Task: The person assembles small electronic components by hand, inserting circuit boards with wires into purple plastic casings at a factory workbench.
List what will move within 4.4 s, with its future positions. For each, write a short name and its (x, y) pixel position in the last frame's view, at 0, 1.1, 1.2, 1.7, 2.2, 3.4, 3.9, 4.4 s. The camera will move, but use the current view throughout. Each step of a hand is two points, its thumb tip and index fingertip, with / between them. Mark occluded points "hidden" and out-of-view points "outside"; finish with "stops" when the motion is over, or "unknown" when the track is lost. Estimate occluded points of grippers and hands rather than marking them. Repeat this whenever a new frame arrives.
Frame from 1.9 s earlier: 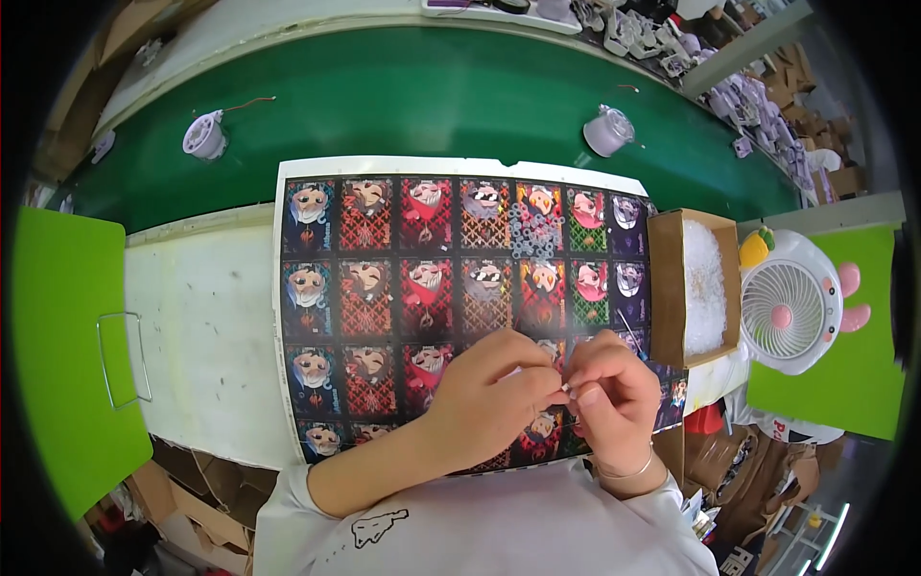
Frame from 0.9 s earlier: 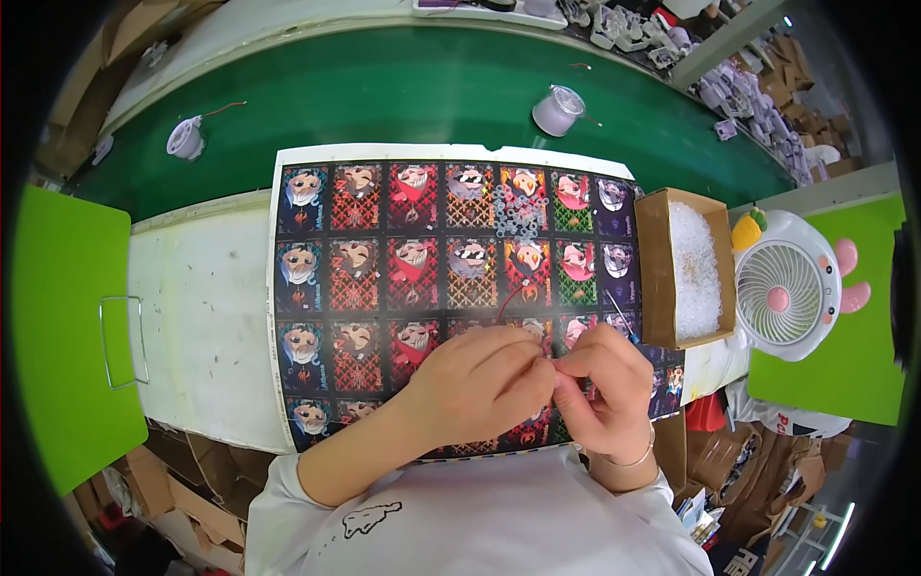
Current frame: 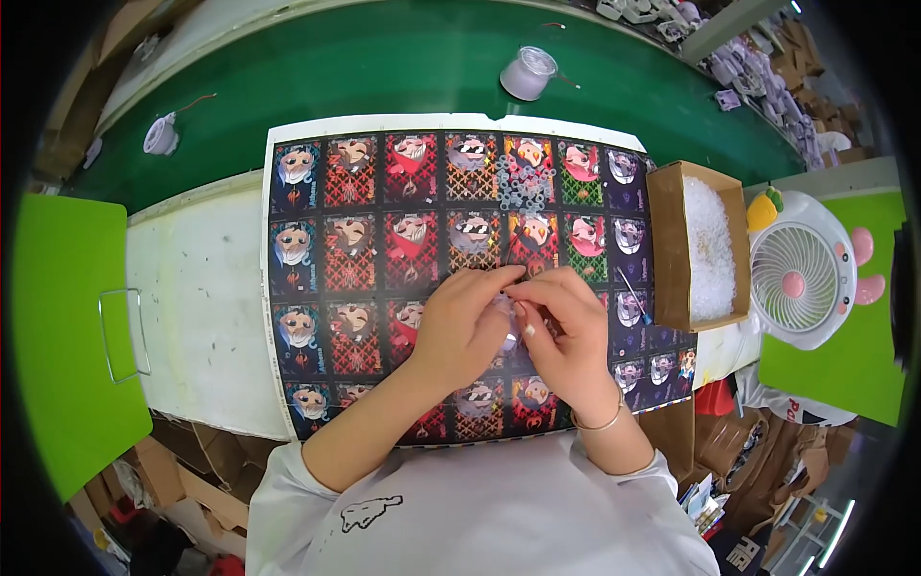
purple plastic casing with wires: (504, 325) (509, 326) (508, 327) (509, 321) (500, 328) (494, 320) (518, 308) (517, 305)
thin metal tool with blue tip: (633, 295) hidden hidden hidden (583, 289) hidden (607, 213) (607, 213)
left hand: (497, 306)/(515, 272) (496, 304)/(518, 270) (495, 305)/(519, 271) (501, 304)/(511, 273) (486, 300)/(509, 281) (495, 359)/(524, 335) (522, 345)/(536, 322) (521, 351)/(538, 325)
right hand: (523, 307)/(517, 291) (535, 322)/(537, 312) (530, 326)/(531, 314) (535, 307)/(530, 296) (579, 298)/(587, 290) (555, 248)/(559, 238) (545, 350)/(551, 327) (552, 354)/(561, 332)

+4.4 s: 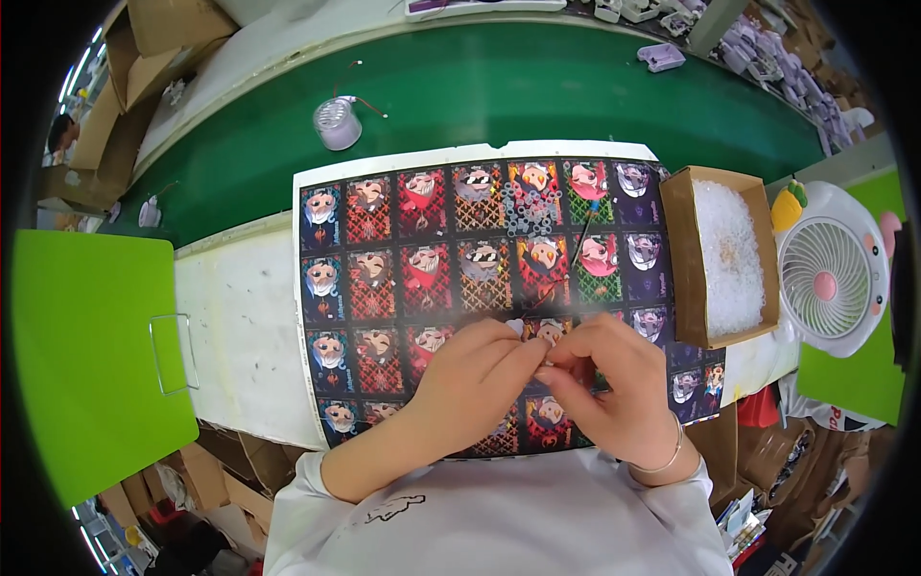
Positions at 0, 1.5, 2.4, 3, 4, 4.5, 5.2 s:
purple plastic casing with wires: (518, 331) (502, 359) (506, 360) (353, 98) (296, 121) stops
purple plastic casing with wires: (337, 124) (337, 124) (337, 124) (337, 124) (414, 354) (478, 387) (493, 380)
thin metal tool with blue tip: (583, 238) (539, 344) (611, 293) (643, 269) (644, 294) stops
left hand: (527, 374)/(540, 350) (515, 340)/(527, 302) (513, 329)/(522, 301) (375, 91)/(372, 82) (425, 332)/(416, 303) (487, 356)/(497, 338) (516, 374)/(529, 351)
right hand: (550, 378)/(556, 357) (563, 350)/(566, 342) (558, 339)/(546, 326) (648, 281)/(649, 262) (541, 329)/(545, 326) (511, 383)/(515, 367) (533, 378)/(544, 372)

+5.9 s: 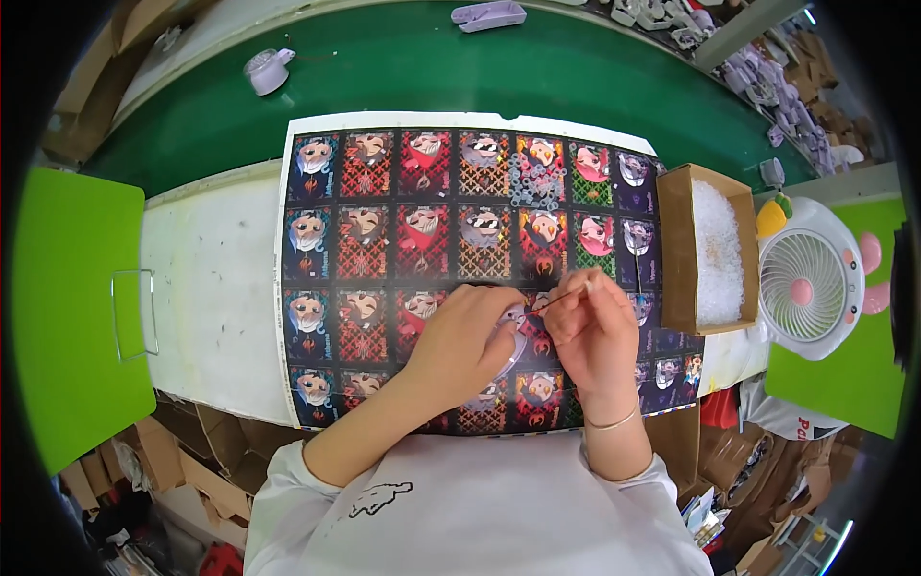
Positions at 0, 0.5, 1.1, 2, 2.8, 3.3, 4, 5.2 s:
thin metal tool with blue tip: (638, 276) (638, 276) (598, 292) (522, 320) (524, 314) (540, 276) (561, 224) (561, 224)
left hand: (505, 327)/(514, 300) (503, 323)/(521, 298) (491, 313)/(518, 288) (500, 315)/(515, 288) (496, 306)/(510, 289) (492, 309)/(509, 292) (441, 342)/(459, 304) (568, 348)/(585, 322)
right hand: (592, 278)/(563, 287) (561, 309)/(545, 291) (618, 270)/(616, 251) (533, 340)/(527, 312) (549, 325)/(529, 309) (568, 299)/(562, 296) (543, 298)/(516, 272) (593, 353)/(604, 338)

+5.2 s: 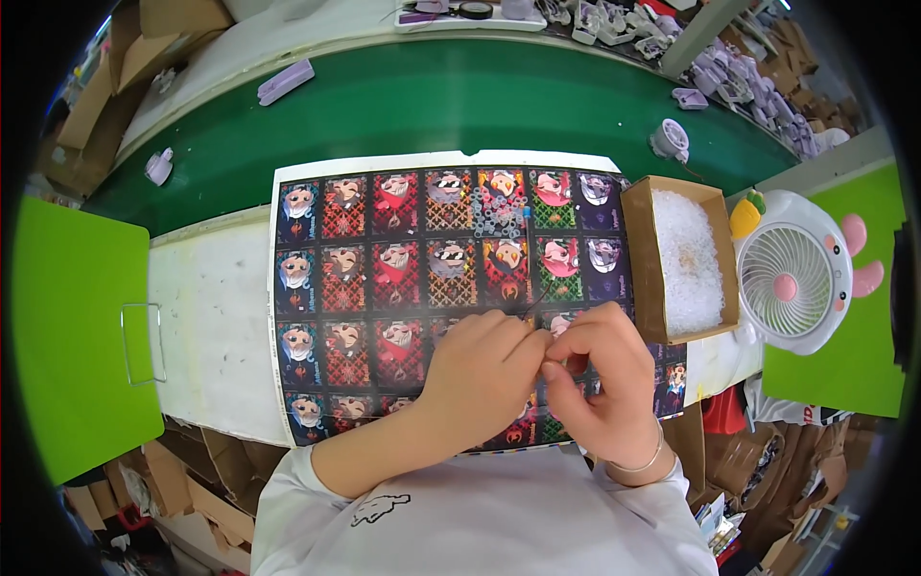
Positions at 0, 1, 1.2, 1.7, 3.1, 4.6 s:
thin metal tool with blue tip: (530, 275) (530, 275) (530, 275) (530, 275) (535, 311) hidden
left hand: (533, 365)/(545, 341) (504, 339)/(514, 309) (503, 339)/(516, 307) (511, 337)/(520, 307) (510, 340)/(520, 310) (499, 337)/(515, 309)
right hand: (551, 369)/(555, 354) (530, 328)/(520, 323) (528, 341)/(513, 327) (530, 330)/(522, 319) (552, 326)/(557, 320) (552, 321)/(547, 319)

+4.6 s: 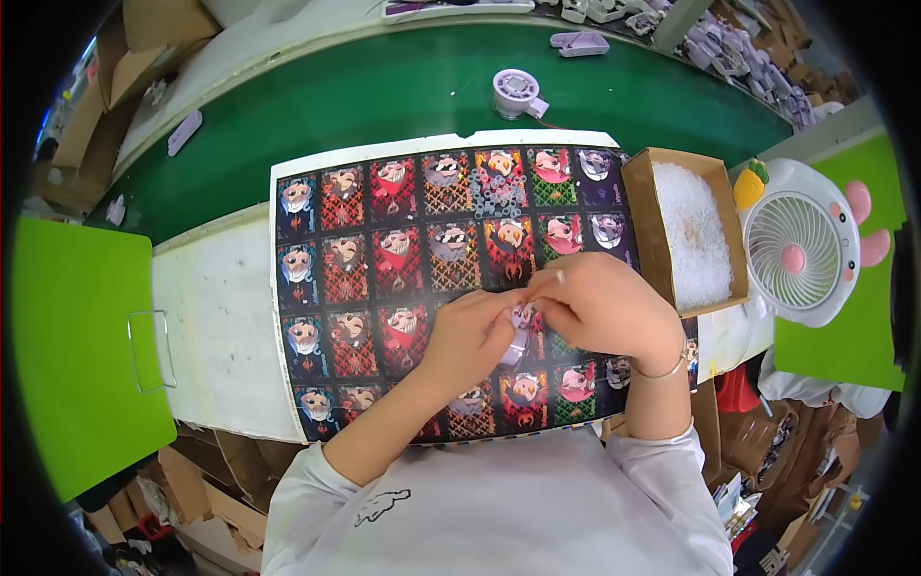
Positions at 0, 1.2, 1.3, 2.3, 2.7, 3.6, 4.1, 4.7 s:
purple plastic casing with wires: (517, 336) (189, 191) stops
purple plastic casing with wires: (515, 92) (457, 89) (456, 99) hidden hidden (526, 341) (531, 359) (532, 343)
thin metal tool with blue tip: hidden hidden hidden (619, 289) (619, 289) (619, 289) (619, 289) (543, 326)
left hand: (506, 320)/(521, 291) (450, 60)/(460, 66) (442, 56)/(456, 67) (529, 378)/(532, 360) (540, 380)/(541, 368) (528, 343)/(539, 318) (528, 339)/(547, 308) (516, 329)/(535, 295)
right hand: (559, 301)/(553, 299) (536, 236)/(537, 222) (535, 233)/(537, 218) (545, 386)/(552, 371) (569, 379)/(571, 363) (600, 295)/(592, 301) (552, 335)/(544, 322) (554, 348)/(563, 335)

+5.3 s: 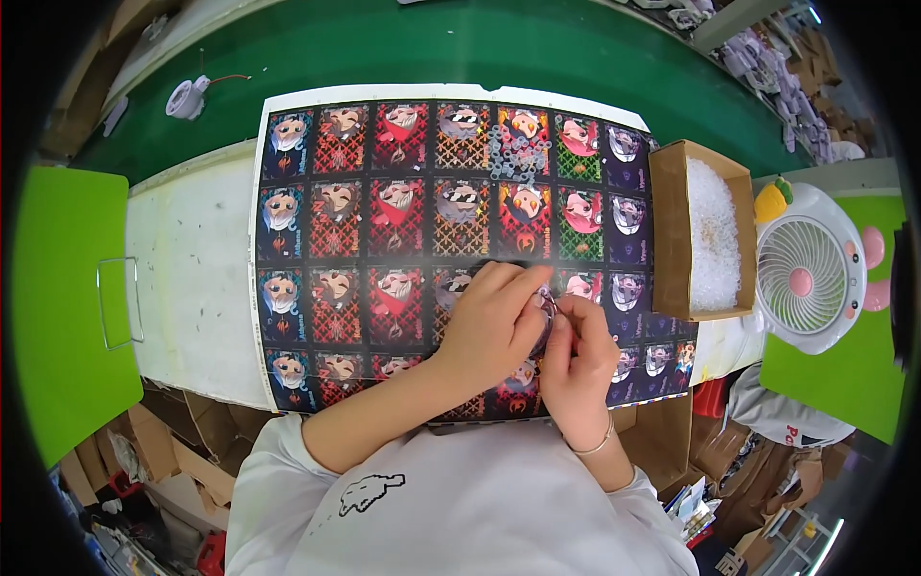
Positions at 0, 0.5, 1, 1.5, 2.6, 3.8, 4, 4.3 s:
purple plastic casing with wires: (543, 320) (540, 324) (529, 317) (487, 328) (525, 289) (504, 324) (501, 327) (508, 322)
thin metal tool with blue tip: (554, 308) (564, 305) (620, 262) (620, 262) (620, 262) (620, 262) (620, 262) (606, 258)
left hand: (524, 300)/(544, 269) (532, 306)/(543, 275) (518, 313)/(532, 273) (497, 409)/(537, 393) (522, 317)/(532, 303) (489, 306)/(508, 272) stops
right hand: (555, 321)/(559, 308) (583, 304)/(575, 294) (516, 354)/(533, 298) (554, 213)/(536, 195) (544, 321)/(554, 311) (525, 297)/(515, 285) (519, 306)/(505, 290) (605, 271)/(604, 244)

